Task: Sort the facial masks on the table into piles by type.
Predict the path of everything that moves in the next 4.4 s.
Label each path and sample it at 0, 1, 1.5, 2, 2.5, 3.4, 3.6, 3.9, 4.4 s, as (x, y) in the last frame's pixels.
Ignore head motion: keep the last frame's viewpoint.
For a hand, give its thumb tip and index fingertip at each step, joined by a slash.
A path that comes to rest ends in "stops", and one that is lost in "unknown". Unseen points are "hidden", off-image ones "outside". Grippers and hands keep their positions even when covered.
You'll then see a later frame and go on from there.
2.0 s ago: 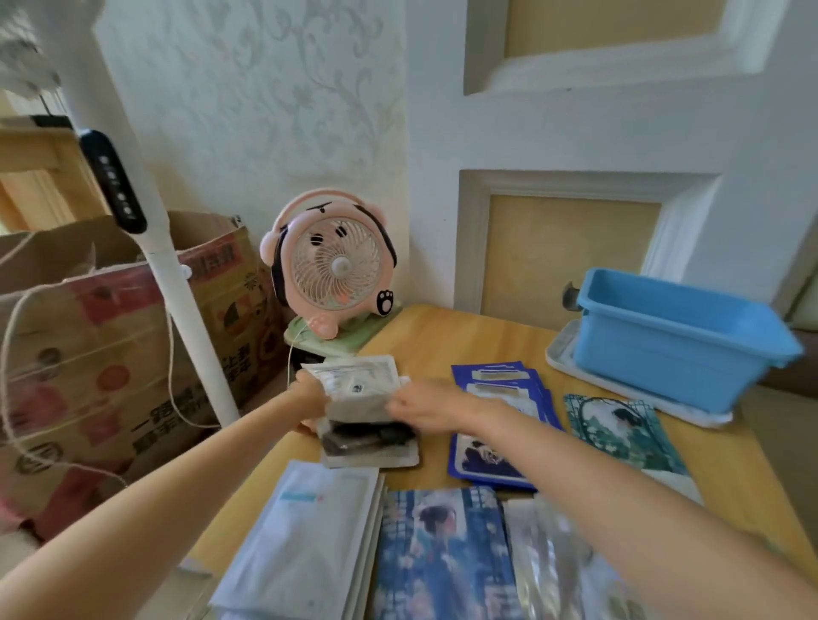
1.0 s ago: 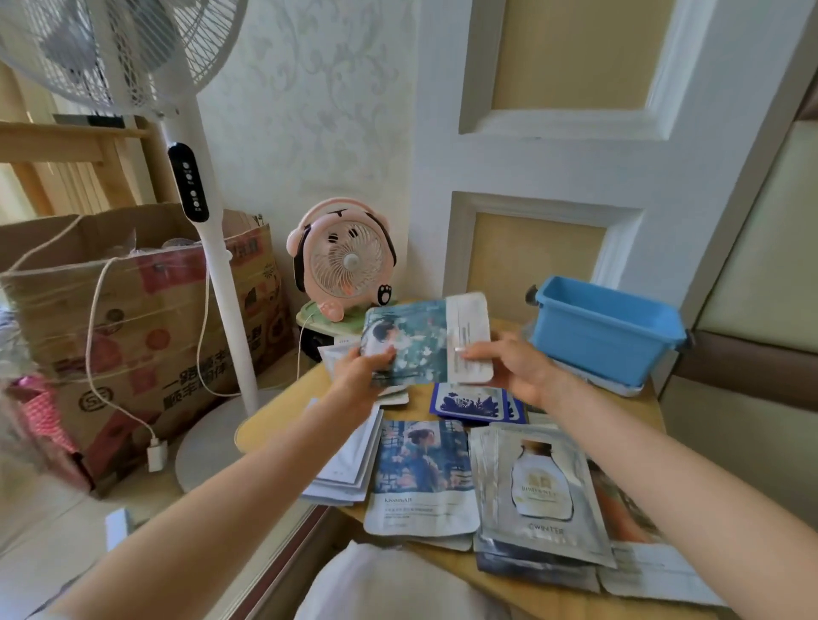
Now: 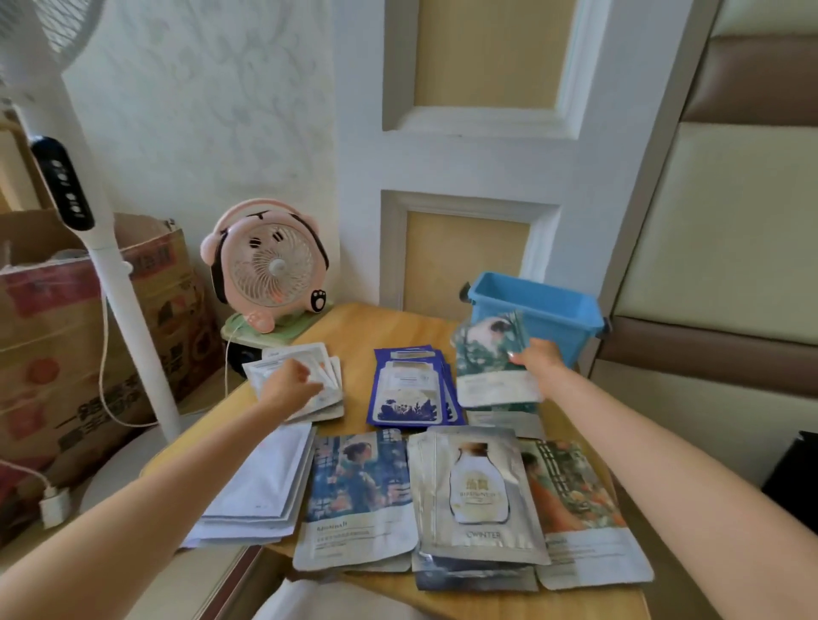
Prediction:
green illustrated mask packet: (493, 360) (499, 396) stops
silver bird's nest mask packet: (291, 376) (367, 343) (417, 370) (475, 491) (475, 490) (467, 486) stops
orange illustrated mask packet: hidden (300, 375) (300, 375) (301, 372) (308, 350) (617, 479) (590, 512) (578, 504) (578, 504)
green illustrated mask packet: (326, 409) (326, 409) (326, 409) (326, 409) (326, 409) (313, 380) (321, 361) (338, 329) (414, 336)
left hand: (323, 385)/(307, 378) (335, 307)/(339, 310) (293, 274)/(366, 304) (326, 413)/(293, 379) (284, 352)/(287, 350) (310, 404)/(302, 391) (293, 375)/(298, 370) (307, 330)/(313, 333) (371, 341)/(375, 333)
right hand: (508, 357)/(512, 352) (398, 315)/(390, 305) (419, 354)/(413, 349) (425, 453)/(391, 438) (416, 467)/(402, 407) (619, 476)/(606, 458) (583, 489)/(579, 487) (533, 416)/(543, 398) (489, 354)/(516, 316)

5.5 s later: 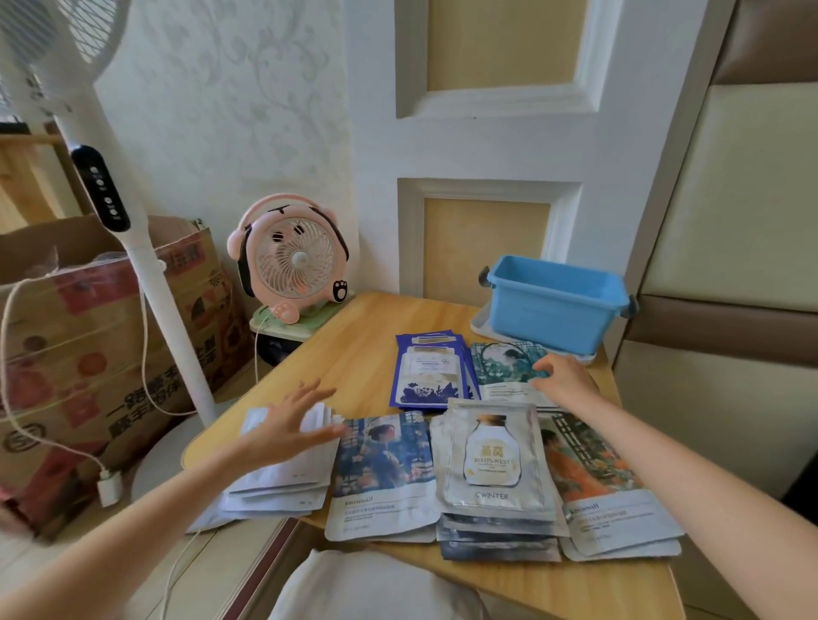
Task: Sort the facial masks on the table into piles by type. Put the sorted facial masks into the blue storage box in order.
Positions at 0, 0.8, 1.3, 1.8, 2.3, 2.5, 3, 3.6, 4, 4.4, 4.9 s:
green illustrated mask packet: (515, 373) (495, 347) stops
blue plastic storage box: (556, 304) (553, 298) (557, 257) (294, 312) (340, 330) (325, 325) (315, 339) (315, 341) (317, 335) stops
left hand: (345, 436)/(342, 393) (377, 445)/(380, 421) (369, 417)/(366, 403) (236, 332)/(237, 337) (286, 377)/(262, 366) (268, 367)/(242, 363) (262, 389)/(236, 387) (263, 396)/(232, 390) (268, 394)/(239, 390) stops
right hand: (528, 380)/(534, 368) (589, 327)/(576, 310) (585, 312)/(581, 310) (348, 349)/(338, 348) (405, 375)/(375, 363) (384, 372)/(366, 365) (373, 381)/(348, 375) (449, 355)/(464, 357) (419, 357)/(445, 351) (433, 359)/(448, 354) (423, 354)/(445, 348)

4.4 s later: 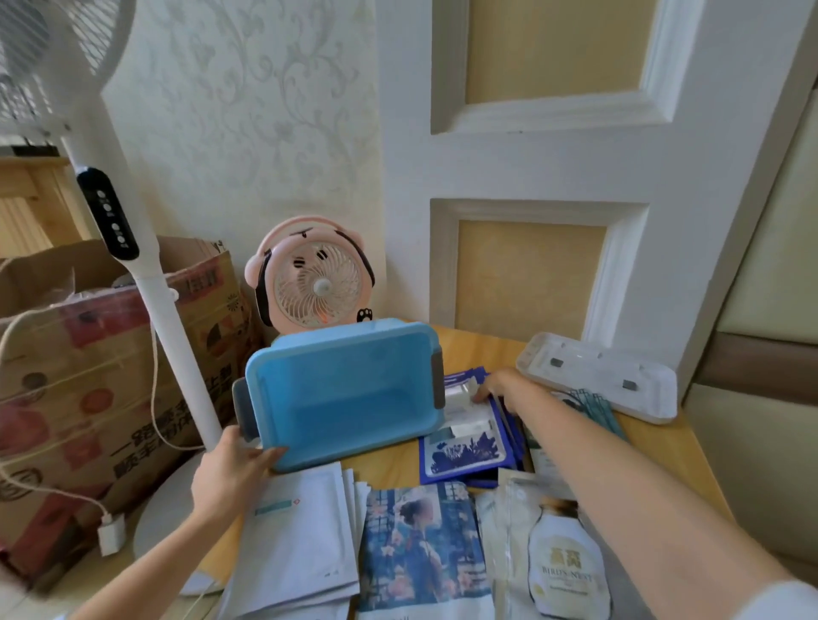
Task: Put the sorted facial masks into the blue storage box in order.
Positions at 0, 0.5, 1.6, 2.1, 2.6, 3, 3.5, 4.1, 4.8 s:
blue plastic storage box: (343, 394) (342, 392) (417, 365) stops
stack of dark blue mask packets: (467, 431) (461, 427) (509, 389) (455, 436) (460, 410) (460, 419) (455, 410) (454, 414) (421, 400)
left hand: (284, 446)/(253, 441) (286, 446)/(251, 439) (354, 431)/(302, 398) (417, 431)/(405, 412) (430, 413)/(417, 389) (437, 436)/(420, 410) (431, 437)/(414, 414) (399, 423)/(399, 410) (366, 415)/(376, 410)
right hand: (472, 407)/(489, 399) (461, 402)/(486, 392) (506, 334)/(491, 344) (501, 405)/(498, 378) (491, 411)/(490, 385) (488, 436)/(483, 404) (486, 436)/(485, 407) (505, 402)/(497, 387) (477, 402)/(462, 398)

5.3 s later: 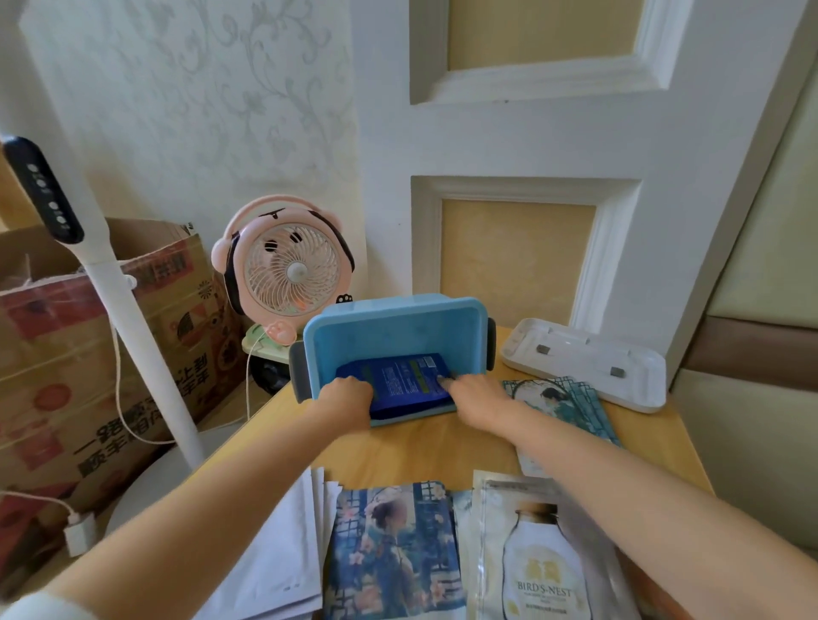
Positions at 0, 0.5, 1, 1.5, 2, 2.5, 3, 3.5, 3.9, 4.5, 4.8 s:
stack of silver mask packets: (543, 556) (543, 556) (537, 583) (508, 506) (516, 498) (486, 423) (453, 441) (446, 419) (448, 429) (441, 413) (441, 412)
left hand: (359, 411)/(355, 400) (552, 577)/(526, 467) outside (577, 619)/(516, 494) (611, 595)/(532, 492) (531, 556)/(422, 458) (425, 453)/(407, 421) (427, 453)/(397, 409) (425, 440)/(398, 404) (423, 447)/(383, 403) (427, 427)/(392, 382)
right hand: (463, 396)/(442, 378) (508, 484)/(516, 485) (477, 484)/(510, 495) (491, 403)/(488, 443) (499, 483)/(507, 467) (483, 415)/(469, 370) (494, 439)/(479, 391) (478, 444)/(484, 394) (475, 437)/(481, 402) (466, 436)/(477, 391) (469, 422)/(481, 382)

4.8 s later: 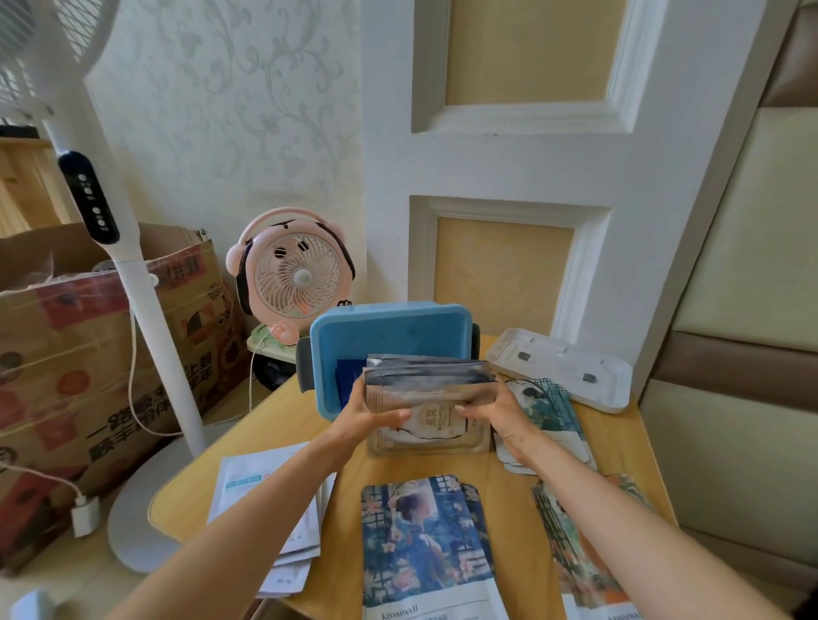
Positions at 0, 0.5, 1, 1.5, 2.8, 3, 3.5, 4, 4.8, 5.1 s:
stack of silver mask packets: (428, 405) (433, 408) (432, 413) (431, 421) (430, 404) (424, 408) (402, 347) (394, 372) (408, 370) (408, 370)
left hand: (414, 413)/(386, 376) (403, 387)/(377, 362) (406, 434)/(386, 393) (403, 437)/(387, 397) (406, 418)/(390, 391) (403, 435)/(390, 411) (366, 366)/(355, 349) (377, 377)/(351, 355) (391, 422)/(406, 372) (391, 421)/(406, 374)
right hand: (451, 412)/(464, 379) (457, 415)/(473, 390) (455, 427)/(462, 391) (453, 440)/(460, 402) (452, 418)/(452, 389) (450, 430)/(448, 400) (433, 353)/(439, 333) (439, 384)/(433, 353) (519, 373)/(513, 365) (539, 406)/(572, 400)

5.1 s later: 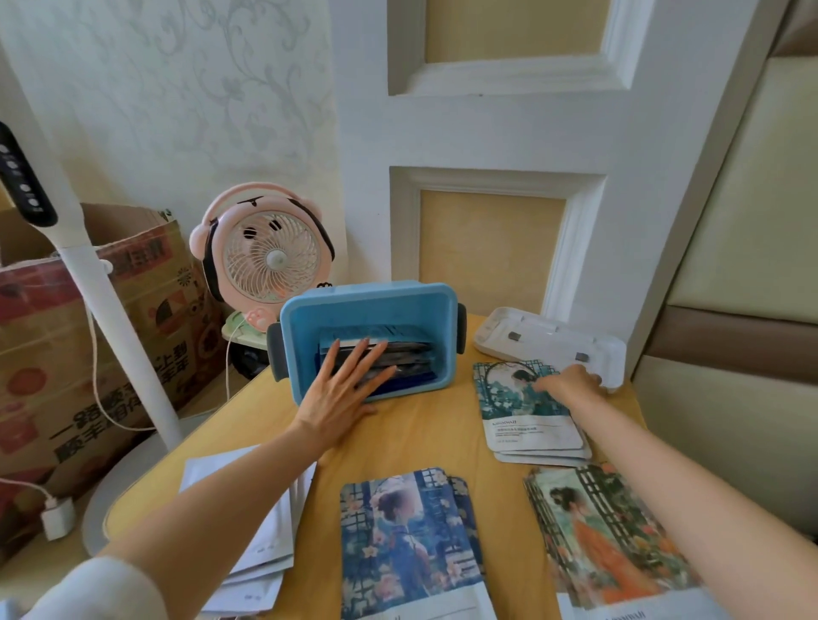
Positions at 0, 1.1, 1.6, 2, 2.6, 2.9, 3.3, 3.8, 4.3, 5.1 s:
stack of silver mask packets: (390, 357) (367, 371) stops
stack of green illustrated mask packets: (529, 412) (478, 379) (447, 414) (438, 413) (441, 407) (438, 408) (389, 317) (374, 341) (391, 339) (376, 347)
stack of blue illustrated mask packets: (412, 546) (412, 546) (412, 546) (412, 546) (412, 546) (412, 546) (412, 546) (412, 546) (412, 546) (440, 464)
left hand: (374, 410)/(389, 360) (432, 427)/(361, 353) (413, 428)/(410, 404) (399, 425)/(383, 404) (388, 431)/(384, 407) (379, 419)/(383, 398) (367, 322)/(343, 319) (348, 333)/(328, 336) (354, 353)/(354, 347) (404, 419)/(384, 417)
right hand: (530, 389)/(565, 381) (491, 325)/(489, 333) (494, 430)/(489, 397) (483, 421)/(480, 395) (484, 417)/(484, 400) (484, 400)/(480, 385) (439, 320)/(434, 314) (423, 335)/(417, 333) (440, 340)/(417, 320) (484, 401)/(466, 409)

